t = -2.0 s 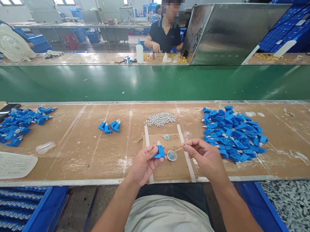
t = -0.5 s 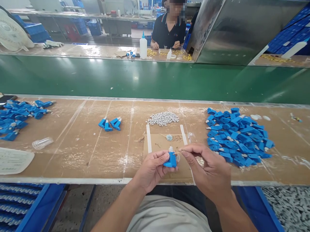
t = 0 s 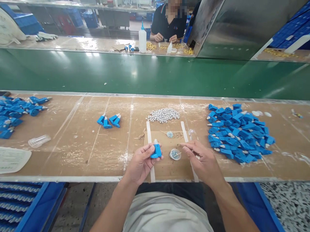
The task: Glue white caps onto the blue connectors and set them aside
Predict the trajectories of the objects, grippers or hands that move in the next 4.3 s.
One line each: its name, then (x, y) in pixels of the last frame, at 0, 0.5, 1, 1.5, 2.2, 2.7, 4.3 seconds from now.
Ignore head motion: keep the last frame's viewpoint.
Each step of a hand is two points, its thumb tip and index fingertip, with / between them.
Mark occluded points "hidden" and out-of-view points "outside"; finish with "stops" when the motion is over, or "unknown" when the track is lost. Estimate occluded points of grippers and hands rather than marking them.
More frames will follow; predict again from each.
blue connector with white tip: (156, 151) (149, 152) (149, 151) (162, 144) (176, 148) (178, 151) (114, 124)
small white cap: hidden hidden hidden (179, 128) (185, 143) (180, 145) hidden
left hand: (155, 147)/(160, 146) (149, 147)/(153, 146) (150, 147)/(153, 146) (160, 139)/(166, 138) (173, 141)/(177, 140) (177, 147)/(179, 145) (116, 130)/(107, 122)
right hand: (185, 148)/(180, 146) (168, 121)/(166, 124) (162, 122)/(164, 125) (181, 130)/(178, 130) (190, 142)/(185, 139) (183, 147)/(180, 150) (210, 118)/(211, 117)

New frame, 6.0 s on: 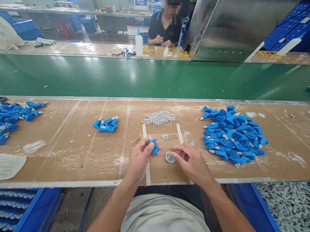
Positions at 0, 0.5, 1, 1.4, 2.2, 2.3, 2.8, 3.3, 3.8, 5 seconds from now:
blue connector with white tip: (154, 147) (153, 146) (166, 151) (170, 156) (168, 153) (168, 153) (152, 149) (145, 150) (147, 149) (171, 154)
thin wooden glue stick: (172, 154) (178, 149) (186, 143) (180, 147) (179, 148) (178, 148) (178, 152) hidden hidden hidden
left hand: (156, 143)/(157, 140) (155, 142)/(155, 136) (164, 147)/(168, 146) (171, 150)/(177, 151) (171, 150)/(176, 151) (171, 150)/(176, 152) (152, 147)/(153, 146) (147, 148)/(149, 145) (148, 148)/(147, 143) (170, 148)/(173, 142)
right hand: (172, 153)/(172, 152) (173, 156)/(168, 160) (188, 144)/(186, 143) (188, 147)/(187, 147) (184, 150)/(182, 150) (183, 150)/(181, 151) (180, 152)/(177, 151) (175, 120)/(172, 121) (173, 119)/(173, 121) (180, 147)/(178, 147)

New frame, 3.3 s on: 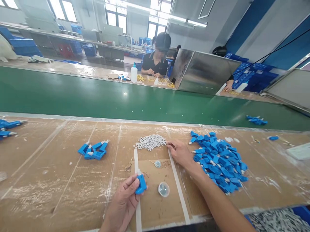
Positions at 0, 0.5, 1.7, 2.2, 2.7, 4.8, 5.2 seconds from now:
blue connector with white tip: (141, 184) (140, 182) (165, 182) (166, 183) (167, 184) (78, 154) (78, 154)
blue connector with white tip: hidden hidden hidden hidden hidden (192, 129) (198, 178)
left hand: (142, 180)/(143, 175) (142, 180)/(141, 173) (168, 183)/(170, 174) (168, 183)/(168, 173) (171, 182)/(175, 173) (160, 185)/(160, 177) (184, 187)/(213, 183)
right hand: (169, 145)/(166, 146) (167, 144)/(167, 146) (178, 181)/(176, 181) (173, 181)/(172, 184) (174, 181)/(174, 175) (190, 127)/(188, 126) (203, 179)/(190, 163)

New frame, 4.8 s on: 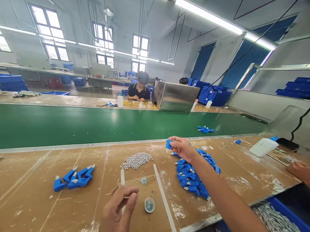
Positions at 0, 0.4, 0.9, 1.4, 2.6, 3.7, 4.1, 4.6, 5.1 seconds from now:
blue connector with white tip: (169, 144) (167, 180) (136, 191) (139, 198) (150, 210) (140, 206) (133, 205) (127, 207) (128, 206)
thin wooden glue stick: hidden hidden (155, 201) (152, 205) (155, 196) (161, 190) (158, 194) hidden hidden
left hand: (141, 195)/(143, 190) (158, 189)/(172, 178) (135, 187)/(137, 180) (138, 194)/(142, 186) (148, 203)/(153, 203) (141, 199)/(142, 199) (132, 200)/(135, 198) (126, 201)/(129, 198) (127, 201)/(129, 197)
right hand: (167, 142)/(167, 142) (170, 180)/(164, 171) (156, 199)/(156, 196) (154, 205)/(150, 208) (160, 194)/(157, 195) (165, 191)/(164, 190) (159, 194)/(158, 193) (152, 162)/(150, 164) unknown

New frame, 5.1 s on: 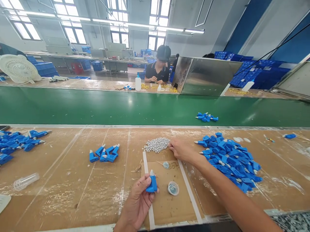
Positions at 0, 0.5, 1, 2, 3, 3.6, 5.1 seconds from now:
blue connector with white tip: (152, 184) (170, 179) (177, 183) (174, 187) (124, 227) outside (141, 231)
small white cap: hidden (183, 171) (186, 175) (179, 190) hidden hidden hidden
left hand: (151, 179)/(152, 176) (168, 173)/(170, 169) (177, 178)/(176, 174) (174, 182)/(174, 178) outside/(123, 204) outside/(134, 217) (138, 225)/(141, 210)

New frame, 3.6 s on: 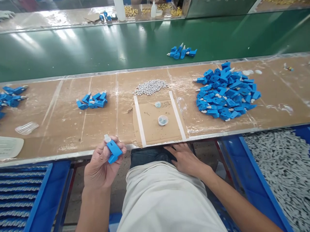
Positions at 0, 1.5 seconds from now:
blue connector with white tip: (113, 151) (121, 146)
left hand: (108, 151)/(114, 139) (116, 143)/(122, 135)

